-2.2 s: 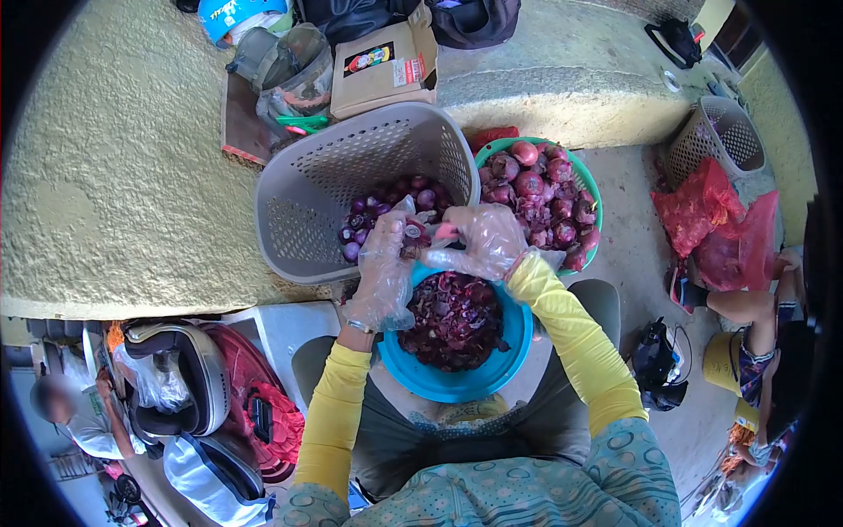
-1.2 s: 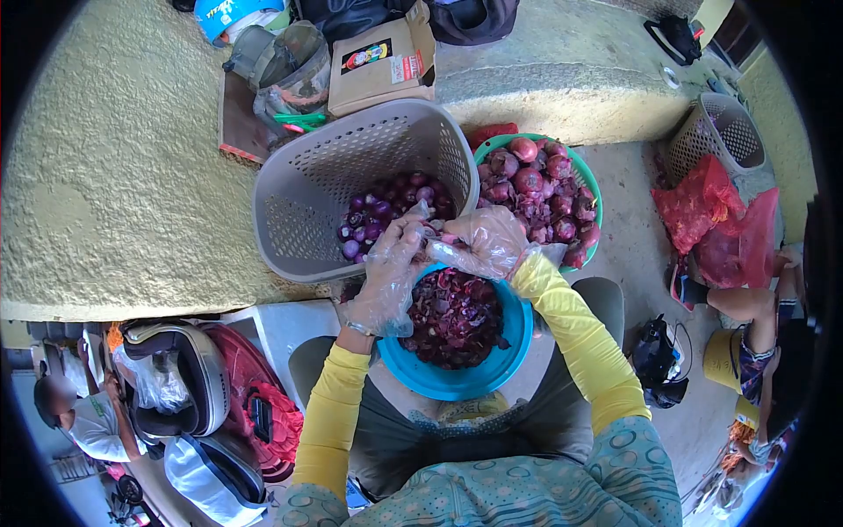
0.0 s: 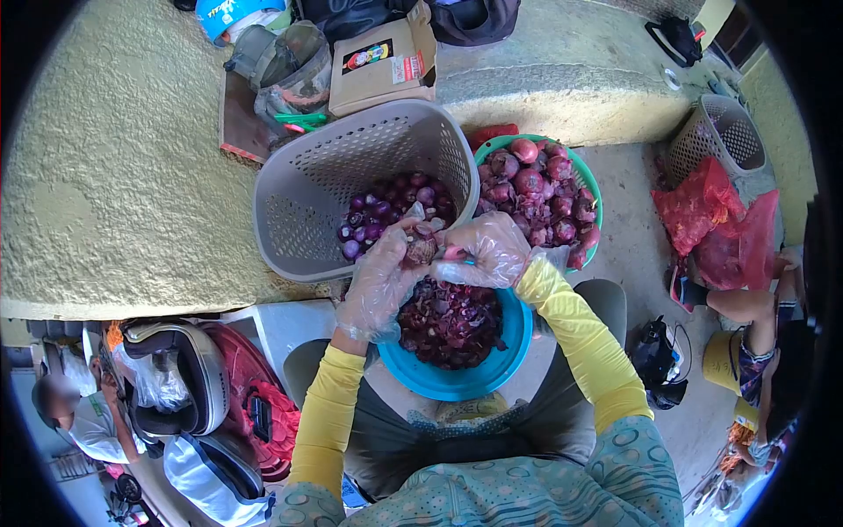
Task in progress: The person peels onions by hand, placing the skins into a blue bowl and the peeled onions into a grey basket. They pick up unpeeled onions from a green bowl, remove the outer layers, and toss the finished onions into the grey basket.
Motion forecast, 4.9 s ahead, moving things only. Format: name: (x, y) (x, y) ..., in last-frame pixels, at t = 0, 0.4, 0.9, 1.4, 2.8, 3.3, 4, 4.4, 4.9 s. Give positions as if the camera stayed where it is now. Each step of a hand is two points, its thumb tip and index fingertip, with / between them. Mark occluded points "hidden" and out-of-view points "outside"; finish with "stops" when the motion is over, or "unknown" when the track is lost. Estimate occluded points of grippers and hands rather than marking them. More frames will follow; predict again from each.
red onion: (418, 249) (410, 242) (413, 244) (418, 247) (418, 242) (400, 240) (409, 245) (415, 247) (417, 248)
small knife with pink handle: (449, 252) (447, 232) (448, 233) (448, 240) (443, 242) stops
left hand: (397, 234)/(420, 218) (414, 248)/(413, 220) (430, 258)/(421, 222) (400, 233)/(420, 220) (398, 230)/(423, 221) (377, 220)/(401, 211) (398, 230)/(419, 222) (398, 230)/(426, 222) (401, 229)/(427, 223)
right hand: (438, 276)/(454, 255) (432, 254)/(459, 240) (436, 247)/(445, 241) (435, 253)/(452, 247) (429, 268)/(435, 237) (426, 317)/(442, 289) (422, 280)/(440, 250) (425, 273)/(444, 239) (425, 263)/(437, 240)

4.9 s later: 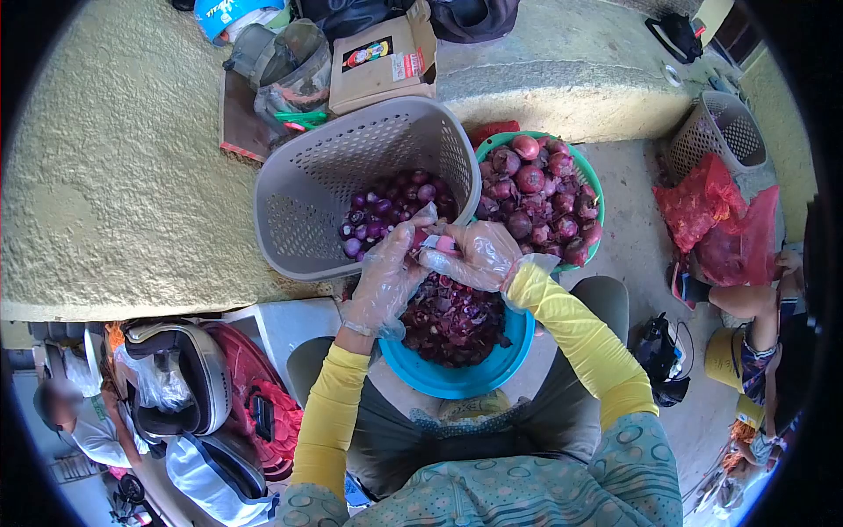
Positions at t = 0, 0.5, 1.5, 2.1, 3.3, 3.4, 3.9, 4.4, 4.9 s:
small knife with pink handle: (441, 242) (442, 248) (445, 240) (445, 246) (446, 243) (446, 241) (444, 246) (443, 262) (446, 274)
right hand: (427, 261)/(439, 237) (430, 264)/(443, 243) (428, 274)/(447, 233) (428, 281)/(425, 233) (430, 278)/(450, 244) (429, 277)/(449, 239) (429, 270)/(451, 249) (428, 283)/(444, 264) (434, 302)/(450, 269)

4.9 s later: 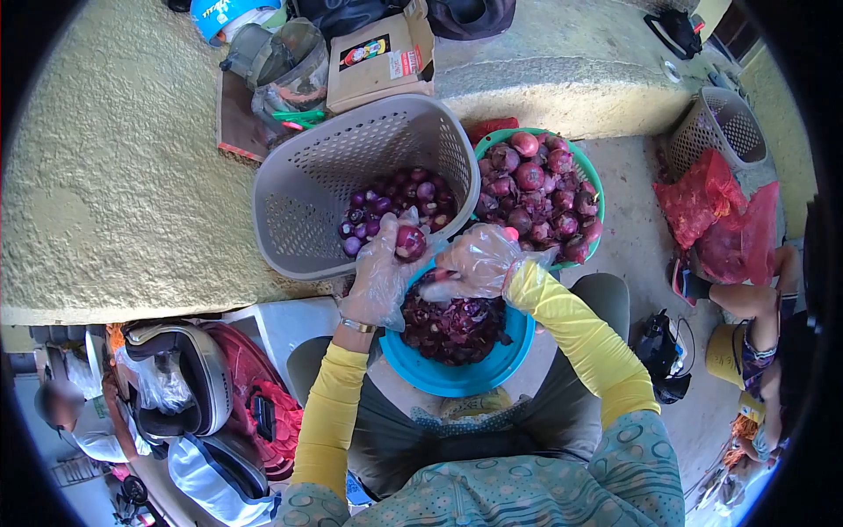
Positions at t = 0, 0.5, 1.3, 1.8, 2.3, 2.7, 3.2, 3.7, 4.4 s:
small knife with pink handle: (445, 273) (444, 248) (440, 287) (441, 251) (438, 246) (437, 249) (436, 266) (438, 246) (436, 279)
left hand: (392, 221)/(416, 219) (414, 228)/(425, 227) (385, 213)/(403, 219) (391, 221)/(413, 231) stops
right hand: (433, 301)/(449, 268) (429, 282)/(430, 231) (429, 310)/(445, 288) (423, 285)/(445, 251) (420, 277)/(424, 230) (422, 266)/(438, 254) (422, 282)/(422, 259) (422, 276)/(433, 233) (424, 299)/(438, 275)

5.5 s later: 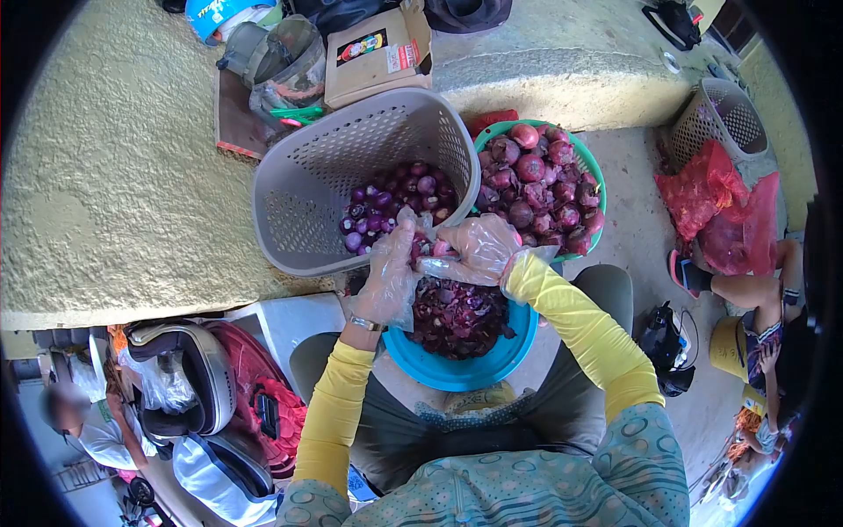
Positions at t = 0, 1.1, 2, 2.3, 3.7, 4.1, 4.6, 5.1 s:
red onion: (420, 249) (414, 244) (415, 243) (415, 244) (412, 244) (402, 241) (414, 239) (415, 236)
small knife with pink handle: (440, 246) (438, 235) (439, 241) (439, 254) (441, 270) (440, 253) (440, 231) (442, 235)
left hand: (410, 225)/(427, 237) (390, 210)/(424, 226) (394, 211)/(427, 223) (390, 211)/(419, 228) (391, 214)/(418, 223) (382, 217)/(406, 220) (397, 214)/(427, 219) (405, 218)/(428, 218)
right hand: (427, 269)/(445, 250) (423, 271)/(437, 229) (422, 264)/(418, 229) (423, 278)/(448, 259) (428, 295)/(446, 271) (425, 290)/(439, 261) (426, 266)/(434, 225) (425, 254)/(426, 225)

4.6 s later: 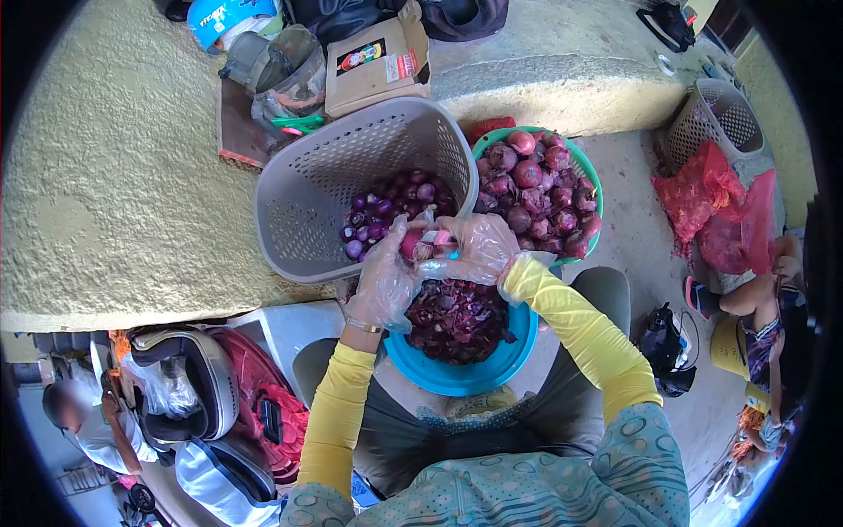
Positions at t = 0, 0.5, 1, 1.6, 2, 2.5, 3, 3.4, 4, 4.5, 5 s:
small knife with pink handle: (440, 237) (442, 241) (441, 234) (442, 243) (441, 261) (442, 237) (441, 241) (441, 241) (441, 242) (436, 265) (438, 253)
left hand: (398, 221)/(427, 225) (406, 224)/(428, 225) (400, 221)/(429, 221) (401, 222)/(426, 222) (392, 217)/(420, 221) (400, 223)/(424, 223) (432, 241)/(434, 231) (403, 222)/(425, 217) (433, 241)/(426, 226) (393, 224)/(412, 221) (384, 222)/(401, 223)
right hand: (426, 271)/(434, 231) (425, 260)/(426, 232) (425, 262)/(436, 229) (425, 260)/(460, 257) (425, 280)/(443, 257) (425, 268)/(442, 229) (422, 270)/(431, 240) (424, 261)/(453, 253) (430, 256)/(423, 236) (425, 281)/(440, 269) (424, 286)/(441, 271)

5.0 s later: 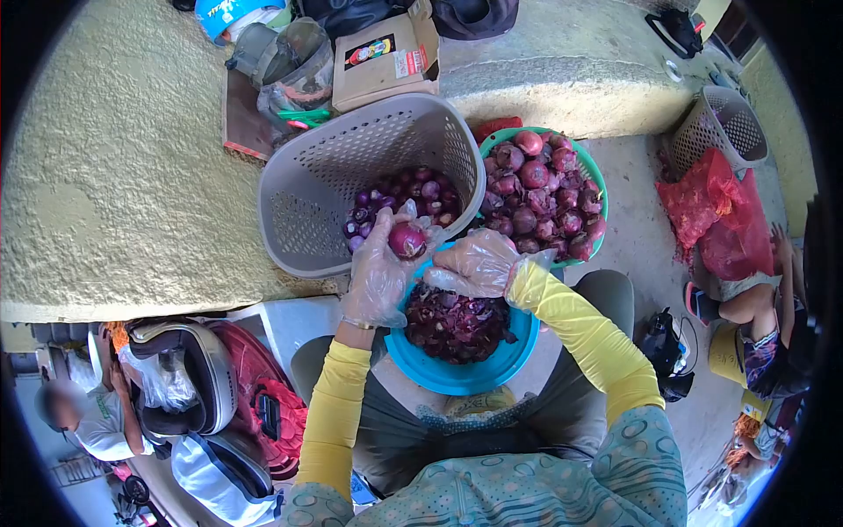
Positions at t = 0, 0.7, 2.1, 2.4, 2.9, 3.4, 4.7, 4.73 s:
red onion: (407, 238) (427, 244) (424, 242) (428, 242) (428, 242) (418, 241) (426, 244) (425, 244)
small knife with pink handle: (445, 251) (449, 235) (449, 237) (452, 235) (453, 239) (450, 241) (449, 258) (449, 259)
left hand: (391, 218)/(408, 219) (414, 222)/(435, 219) (404, 216)/(433, 226) (414, 218)/(441, 222) (416, 224)/(440, 222) (401, 217)/(419, 219) (412, 221)/(431, 227) (409, 219)/(428, 225)
right hand: (429, 283)/(447, 269) (431, 273)/(452, 240) (432, 271)/(452, 236) (436, 270)/(445, 225) (435, 255)/(461, 253) (431, 272)/(456, 242) (434, 278)/(454, 261) (433, 281)/(454, 263)

